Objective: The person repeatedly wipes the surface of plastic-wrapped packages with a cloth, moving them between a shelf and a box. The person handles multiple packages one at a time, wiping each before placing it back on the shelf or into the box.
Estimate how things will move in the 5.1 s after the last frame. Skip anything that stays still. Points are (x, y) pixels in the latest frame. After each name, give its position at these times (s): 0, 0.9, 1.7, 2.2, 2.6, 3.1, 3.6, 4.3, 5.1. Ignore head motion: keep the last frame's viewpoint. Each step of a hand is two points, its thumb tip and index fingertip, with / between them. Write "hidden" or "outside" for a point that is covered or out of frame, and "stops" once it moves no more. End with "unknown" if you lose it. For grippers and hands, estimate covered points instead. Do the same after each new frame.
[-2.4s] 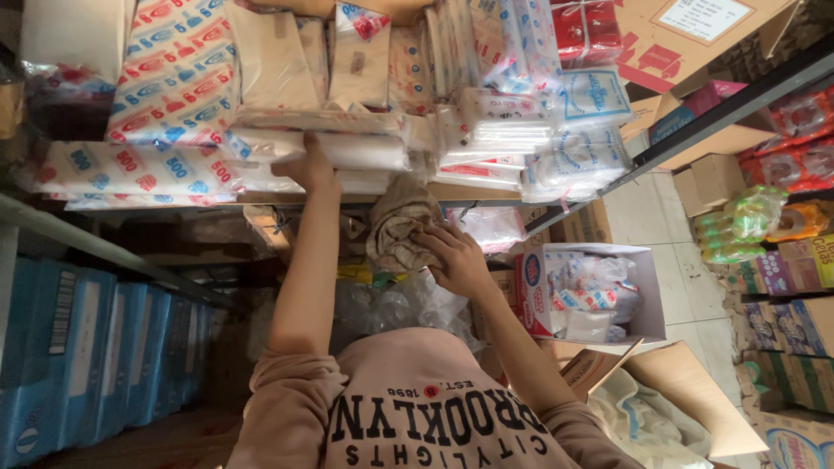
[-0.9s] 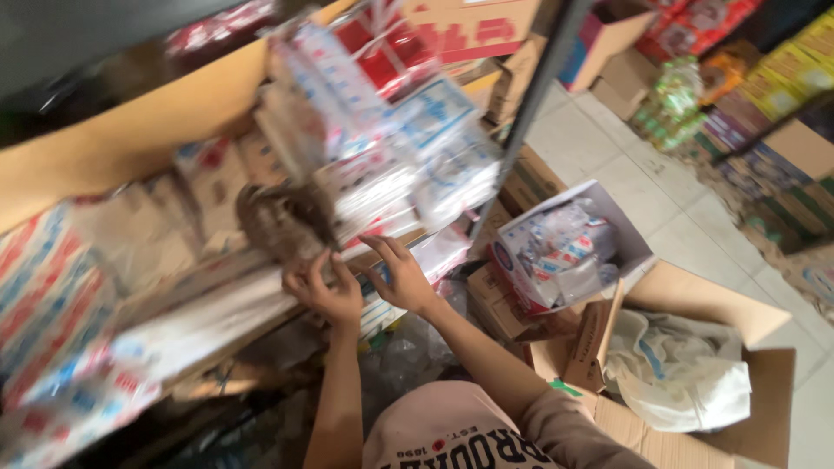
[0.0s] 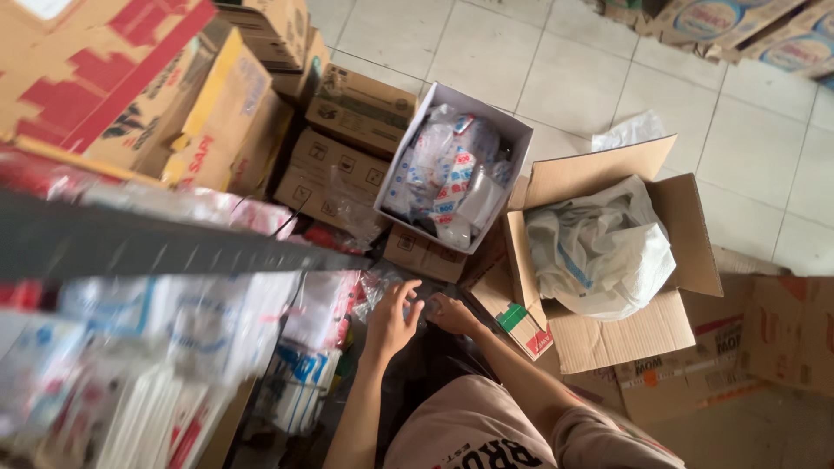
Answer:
brown wiping cloth: hidden hidden hidden hidden hidden (332, 196) (411, 179) hidden hidden
narrow plastic bag pack printed 500: (453, 185) (462, 181) (437, 175) (432, 199) (431, 206) (423, 229) (431, 251) (421, 261) (314, 465)
white plastic bag pack with blue label: (483, 203) (483, 203) (483, 203) (483, 203) (497, 198) (496, 199) (482, 57) (465, 183) (298, 355)
left hand: (420, 302)/(416, 282) (448, 234)/(442, 227) (438, 213)/(430, 205) (430, 234)/(430, 230) (428, 242)/(429, 238) (426, 258)/(426, 256) (433, 268)/(428, 266) (417, 264)/(417, 244) (298, 386)/(291, 357)
right hand: (424, 317)/(429, 295) (451, 205)/(472, 195) (442, 190)/(436, 195) (452, 181)/(442, 190) (469, 183)/(463, 194) (492, 179)/(488, 191) (484, 88)/(486, 100) (529, 149)/(540, 153) (408, 240)/(397, 263)

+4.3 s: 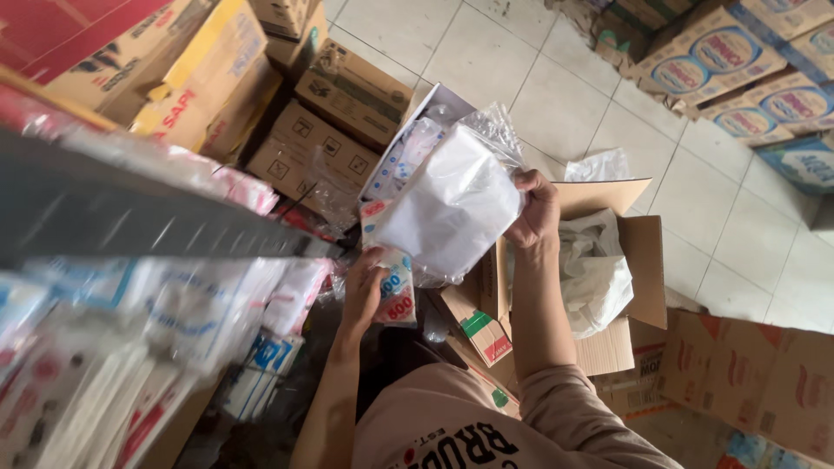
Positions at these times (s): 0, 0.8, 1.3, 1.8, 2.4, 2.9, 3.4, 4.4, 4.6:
brown wiping cloth: hidden hidden hidden (84, 214) (70, 245) (77, 283) (123, 295) (83, 230) (106, 240)
narrow plastic bag pack printed 500: (391, 274) (279, 441) outside outside outside outside outside outside outside
white plastic bag pack with blue label: (450, 202) (298, 281) outside outside outside outside outside outside outside
left hand: (383, 272)/(386, 251) (245, 406)/(240, 370) outside outside outside outside outside/(11, 459) outside outside
right hand: (520, 182)/(530, 188) (395, 265)/(376, 285) outside outside outside (9, 460)/outside (34, 459)/(19, 441) outside outside

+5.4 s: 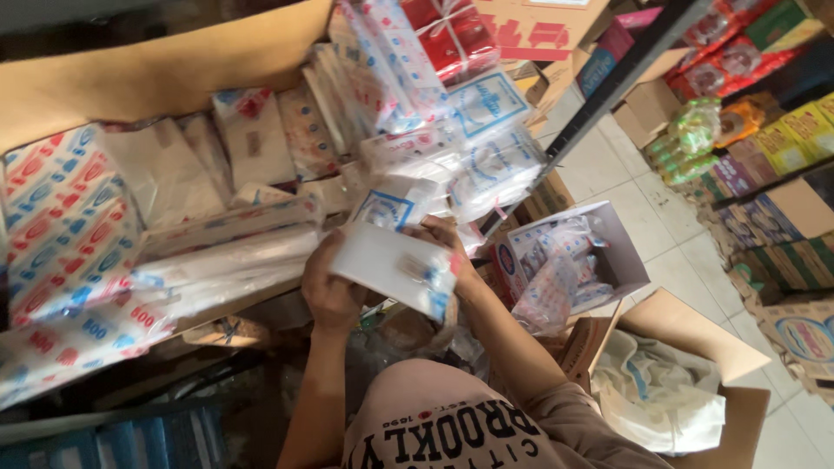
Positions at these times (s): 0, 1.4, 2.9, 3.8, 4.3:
brown wiping cloth: (437, 248) (476, 158) (367, 229) (349, 352) (394, 284)
narrow plastic bag pack printed 500: (394, 267) (320, 247) (362, 310) (290, 295) (252, 327)
white plastic bag pack with blue label: (394, 208) (462, 98) (467, 106) stops
left hand: (361, 265)/(345, 244) (346, 272)/(325, 247) (331, 274)/(350, 251) (292, 277)/(262, 254) (222, 318)/(284, 259)
right hand: (421, 245)/(415, 224) (471, 120)/(463, 124) (358, 238)/(353, 217) (344, 366)/(351, 304) (396, 264)/(404, 251)

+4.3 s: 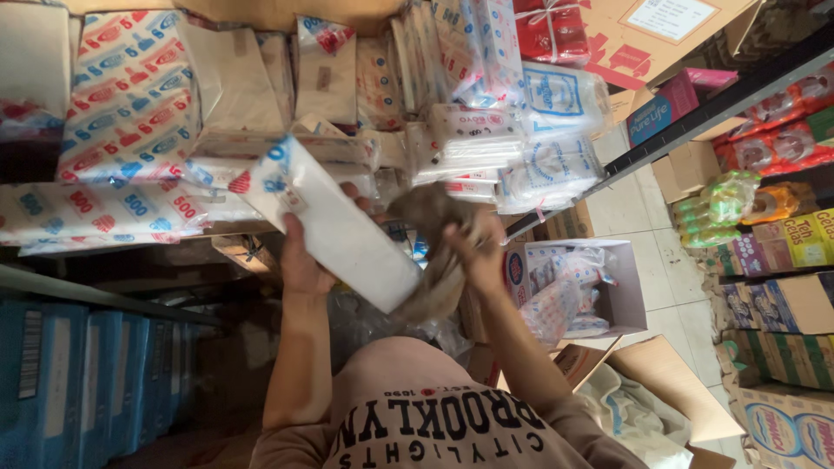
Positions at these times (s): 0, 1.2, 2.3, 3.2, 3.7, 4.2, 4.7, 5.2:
brown wiping cloth: (437, 245) (403, 271) (411, 261) (393, 135) (379, 165) stops
narrow plastic bag pack printed 500: (331, 224) (189, 185) (105, 214) (71, 216) stops
large clear bundle of red-and-blue printed packs: (558, 302) (558, 302) (558, 302) (558, 302) (558, 302) (553, 322) (552, 336) (561, 320)
left hand: (280, 220)/(346, 188) (159, 172)/(154, 138) (98, 215)/(22, 238) (403, 181)/(395, 160) (512, 229)/(515, 217) (539, 342)/(544, 329) (539, 368)/(542, 355) (514, 335)/(502, 323)
right hand: (442, 229)/(451, 220) (406, 299)/(389, 283) (413, 277)/(401, 260) (395, 183)/(390, 162) (495, 238)/(500, 224) (524, 340)/(525, 344) (539, 362)/(526, 363) (557, 316)/(541, 323)

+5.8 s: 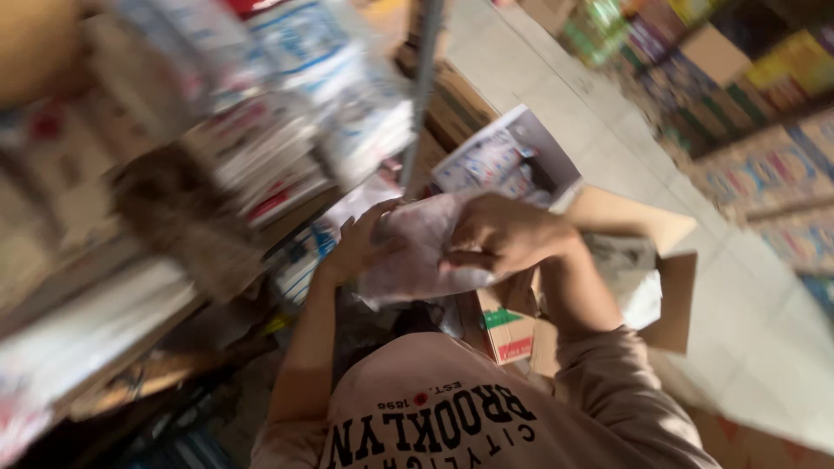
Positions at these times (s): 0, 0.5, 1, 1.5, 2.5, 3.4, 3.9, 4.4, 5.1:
brown wiping cloth: (185, 219) (157, 183) (209, 171) (271, 391) (238, 254) (360, 258) (357, 278) (308, 346) (388, 301)
large clear bundle of red-and-blue printed packs: (417, 248) (263, 323) (178, 383) (120, 375) (254, 352) (278, 313) (300, 314) (270, 343) (230, 278)
left hand: (404, 245)/(394, 201) (254, 368)/(225, 328) (172, 416)/(135, 394) (130, 420)/(110, 401) (193, 393)/(203, 348) (214, 367)/(219, 309) (324, 348)/(268, 320) (279, 392)/(281, 349) (213, 322)/(232, 292)
right hand: (449, 265)/(448, 270) (112, 265)/(92, 250) (198, 236)/(158, 176) (291, 459)/(280, 464) (261, 320)/(241, 305) (370, 300)/(334, 294) (323, 293)/(310, 263) (349, 399)/(319, 398) (335, 313)/(291, 292)

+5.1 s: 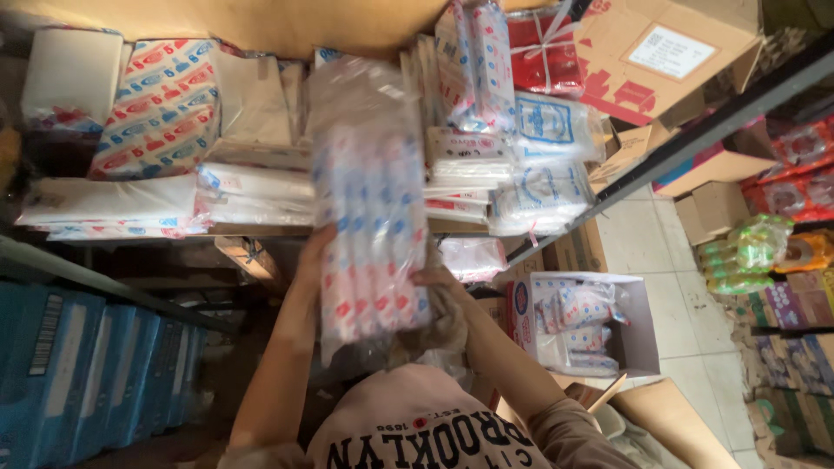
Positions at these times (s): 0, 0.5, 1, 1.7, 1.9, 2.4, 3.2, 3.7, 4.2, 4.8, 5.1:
brown wiping cloth: (437, 323) (488, 285) (503, 292) (503, 290) (492, 282) (481, 272) (444, 174) (422, 101) (453, 112) (468, 160) (465, 182)
large clear bundle of red-and-blue printed packs: (370, 208) (508, 160) (549, 177) (547, 177) (537, 170) (520, 163) (399, 116) (371, 93) (375, 106) (371, 105) (380, 99)
small flat pack with red-and-blue print: (381, 106) (381, 106) (387, 107) (386, 112) (379, 105) (344, 91) (333, 95) (319, 88) stops
left hand: (332, 229)/(354, 223) (368, 114)/(367, 118) (408, 155)/(391, 148) (387, 137)/(373, 128) (374, 110)/(364, 101) (324, 93)/(318, 83) (361, 145)/(355, 119) (371, 74)/(339, 37) (366, 74)/(339, 47) (375, 93)/(342, 71) (404, 106)/(373, 66)
right hand: (416, 282)/(393, 250) (510, 247)/(503, 207) (530, 260)/(525, 225) (525, 254)/(516, 218) (518, 247)/(515, 210) (502, 238)/(509, 198) (436, 145)/(434, 136) (409, 83)/(428, 49) (446, 104)/(466, 75) (461, 167)/(484, 139) (455, 189)/(476, 164)

